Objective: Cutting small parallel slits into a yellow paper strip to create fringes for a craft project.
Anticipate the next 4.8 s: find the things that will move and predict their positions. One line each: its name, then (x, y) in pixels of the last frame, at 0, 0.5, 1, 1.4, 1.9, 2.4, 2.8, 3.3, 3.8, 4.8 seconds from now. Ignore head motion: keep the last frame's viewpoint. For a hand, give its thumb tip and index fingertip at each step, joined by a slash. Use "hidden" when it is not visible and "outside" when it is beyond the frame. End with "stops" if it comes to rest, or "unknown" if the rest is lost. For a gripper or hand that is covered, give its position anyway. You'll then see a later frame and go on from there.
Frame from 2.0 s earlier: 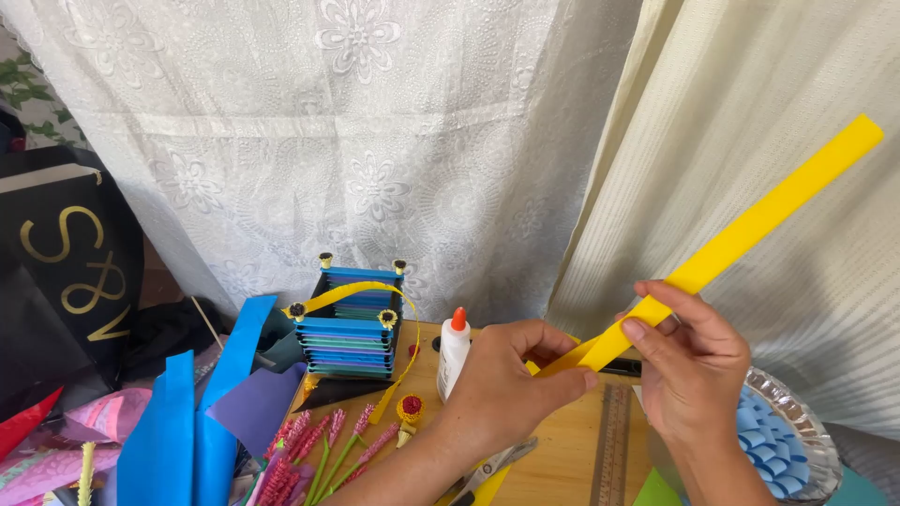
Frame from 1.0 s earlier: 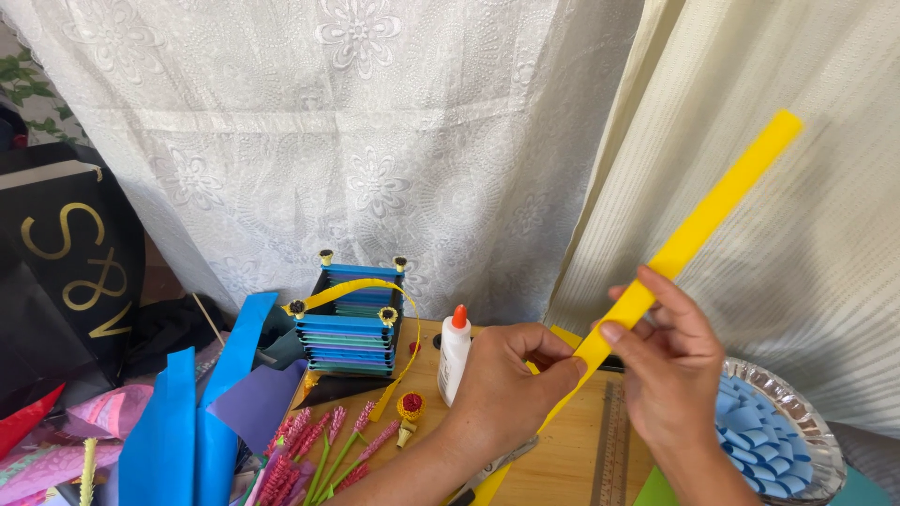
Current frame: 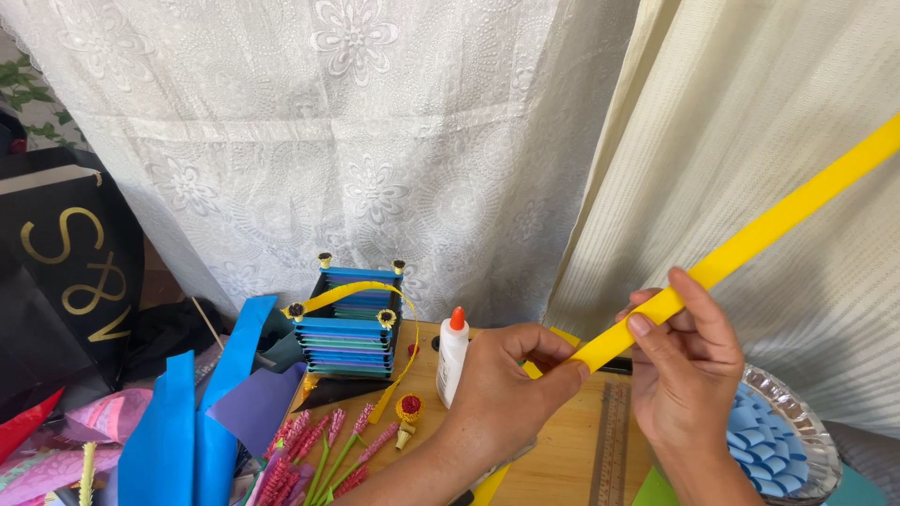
folded yellow paper strip: (731, 253) (721, 253) (711, 246) (648, 250) (610, 275) (608, 274) (606, 272) (599, 256) (643, 265) (607, 326)
left hand: (584, 365)/(577, 366) (584, 366)/(574, 375) (583, 356)/(574, 369) (574, 358)/(574, 371) (570, 370)/(561, 390) (582, 386)/(566, 399) (581, 378)/(572, 399) (585, 367)/(566, 395) (602, 400)/(583, 421) (588, 374)/(570, 394)
right hand: (636, 326)/(675, 274) (632, 323)/(757, 263) (586, 347)/(648, 264) (582, 349)/(613, 274) (578, 352)/(589, 284) (582, 348)/(603, 272) (585, 353)/(599, 275) (580, 358)/(587, 280) (612, 331)/(631, 266) (581, 353)/(578, 300)

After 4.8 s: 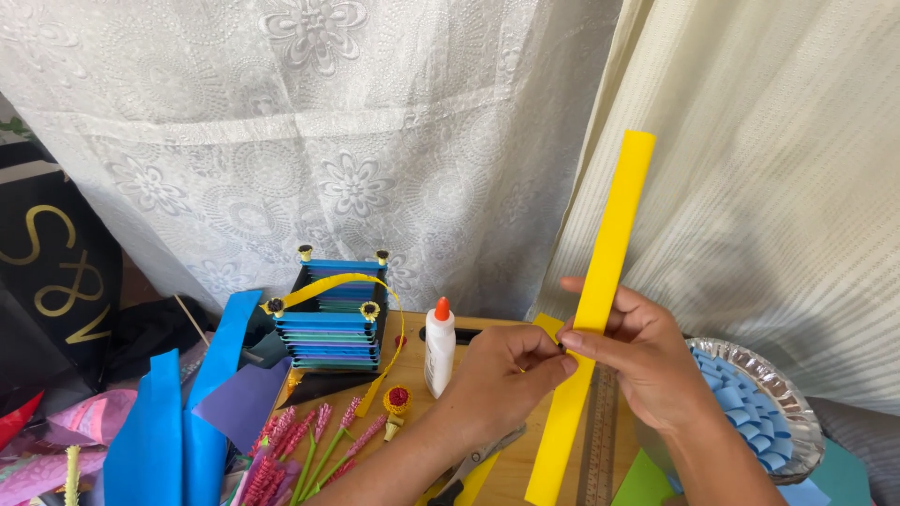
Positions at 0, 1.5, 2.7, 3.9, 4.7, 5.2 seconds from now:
folded yellow paper strip: (592, 312) (590, 412) (670, 376) (665, 374) (640, 319) (566, 384)
left hand: (573, 361)/(554, 381) (541, 421)/(516, 433) (453, 317)/(485, 290) (493, 418)/(508, 357) (423, 338)/(409, 317) (470, 312)/(459, 274)
right hand: (566, 340)/(563, 286) (553, 410)/(567, 426) (618, 359)/(623, 382) (615, 372)/(610, 375) (604, 315)/(592, 342) (606, 402)/(572, 403)

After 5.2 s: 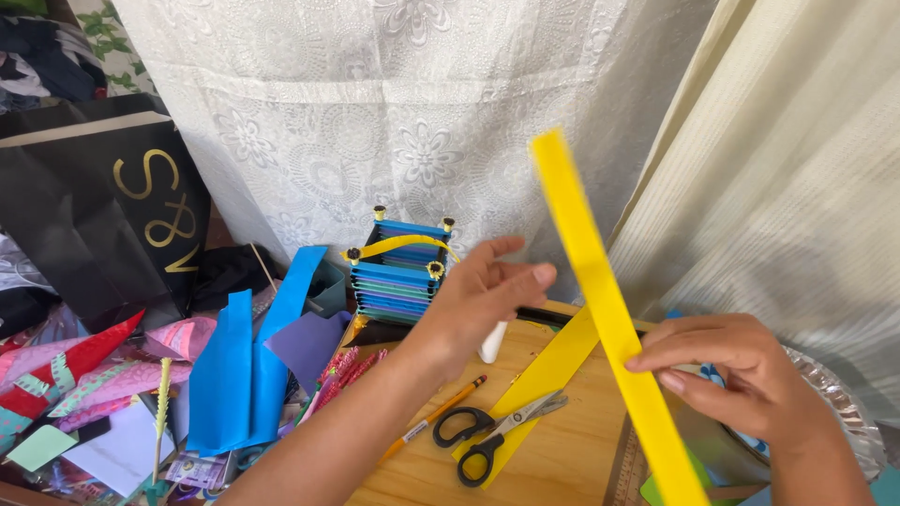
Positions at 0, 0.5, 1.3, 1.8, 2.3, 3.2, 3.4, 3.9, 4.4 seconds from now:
folded yellow paper strip: (626, 351) (693, 397) (726, 433) (753, 450) (731, 444) (718, 444) (717, 443) (715, 445) (709, 442)
black-handled scissors: (506, 424) (506, 424) (506, 424) (506, 424) (506, 424) (499, 422) (501, 420) (508, 419) (516, 447)
left hand: (545, 271)/(529, 242) (527, 268)/(522, 255) (501, 423)/(481, 410) (466, 444)/(459, 429) (471, 426)/(450, 428) (465, 462)/(479, 436) (473, 453)/(482, 432) (481, 451)/(490, 429) (491, 470)/(496, 448)
right hand: (664, 372)/(630, 369) (796, 420)/(759, 440) (642, 369)/(628, 353) (707, 410)/(685, 385) (658, 398)/(637, 378) (649, 396)/(630, 375) (647, 397)/(631, 376) (646, 400)/(632, 376) (633, 368)/(624, 364)

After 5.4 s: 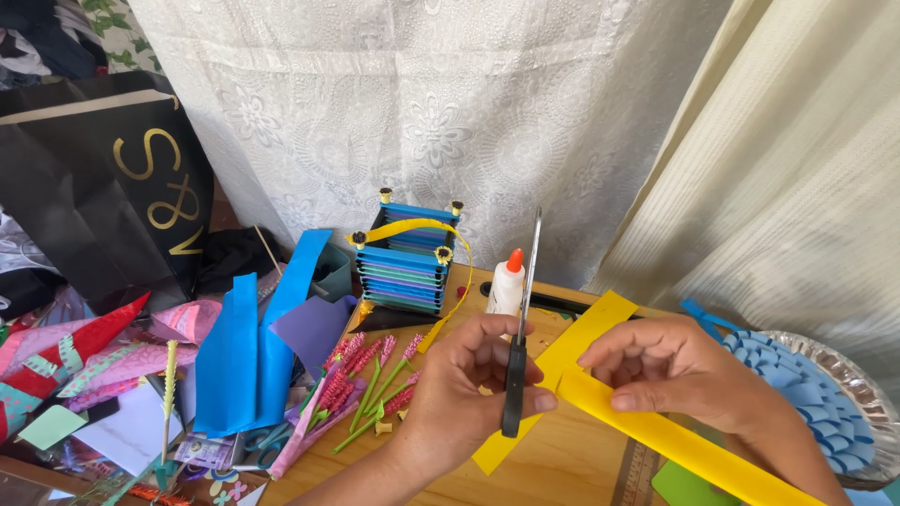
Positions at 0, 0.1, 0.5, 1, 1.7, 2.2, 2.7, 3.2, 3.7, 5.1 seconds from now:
folded yellow paper strip: (703, 458) (694, 456) (667, 458) (692, 431) (679, 437) (617, 493) (652, 467) (708, 433) (666, 433) (683, 416)
black-handled scissors: (520, 337) (524, 344) (522, 349) (531, 369) (534, 384) (521, 373) (502, 355) (528, 375) (520, 364) (549, 397)
left hand: (555, 401)/(528, 335) (555, 412)/(528, 337) (552, 405)/(525, 342) (528, 433)/(535, 365) (552, 453)/(545, 403) (544, 433)/(540, 381) (528, 402)/(521, 357) (542, 441)/(530, 389) (529, 427)/(522, 379) (511, 470)/(541, 395)
right hand: (611, 403)/(585, 367) (604, 402)/(582, 370) (585, 411)/(562, 382) (637, 382)/(616, 362) (632, 389)/(608, 365) (562, 470)/(552, 430) (543, 396)/(538, 402) (594, 352)/(593, 332) (577, 331)/(567, 302) (613, 370)/(587, 356)

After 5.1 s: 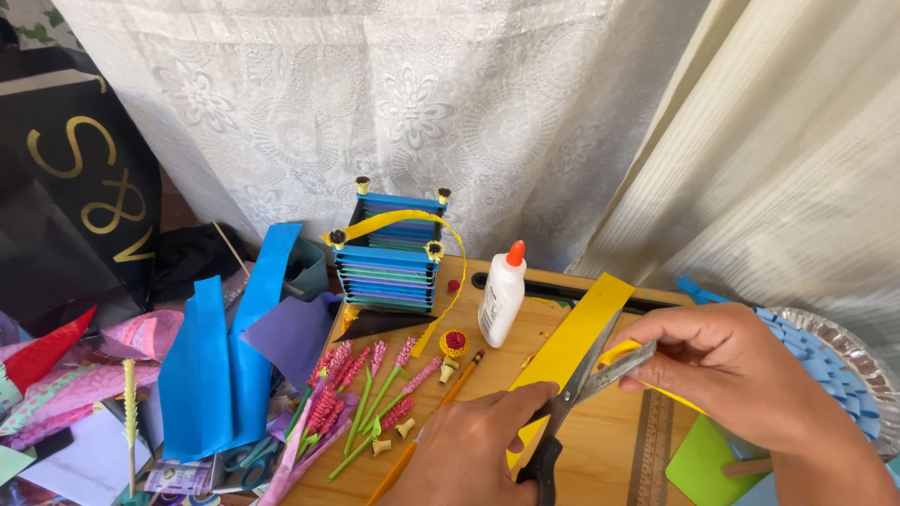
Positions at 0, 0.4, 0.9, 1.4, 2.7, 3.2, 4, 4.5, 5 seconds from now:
left hand: (529, 485)/(555, 400) (527, 483)/(557, 403) (523, 474)/(558, 398) (523, 464)/(556, 390) (520, 471)/(553, 385) (525, 473)/(553, 388) (534, 447)/(556, 387) (528, 468)/(554, 384) (533, 448)/(555, 387)
right hand: (631, 368)/(601, 354) (621, 379)/(597, 366) (619, 370)/(590, 359) (612, 365)/(585, 364) (619, 357)/(593, 362) (614, 369)/(590, 358) (610, 364)/(588, 362) stops

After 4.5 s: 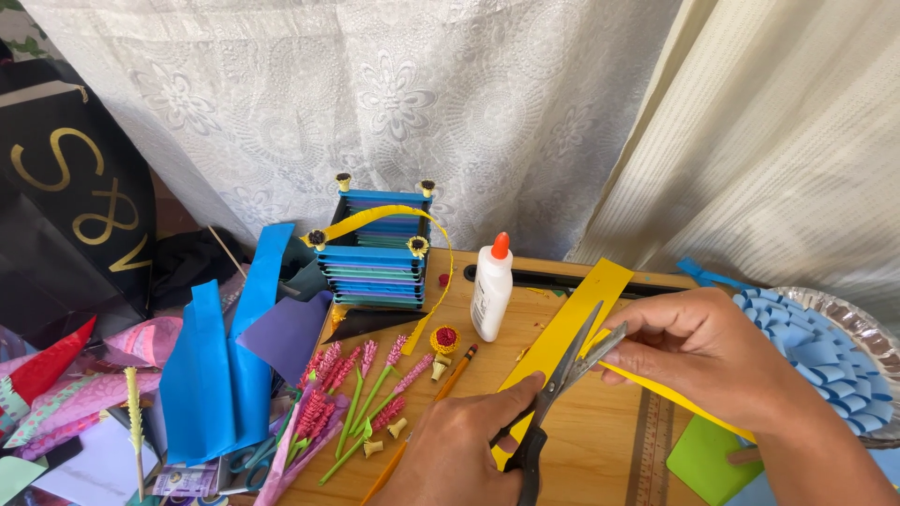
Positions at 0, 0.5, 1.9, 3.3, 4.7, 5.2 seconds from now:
left hand: (519, 466)/(544, 379) (524, 445)/(545, 382) (522, 446)/(546, 382) (521, 444)/(546, 382) (523, 462)/(547, 382) (525, 447)/(546, 383)

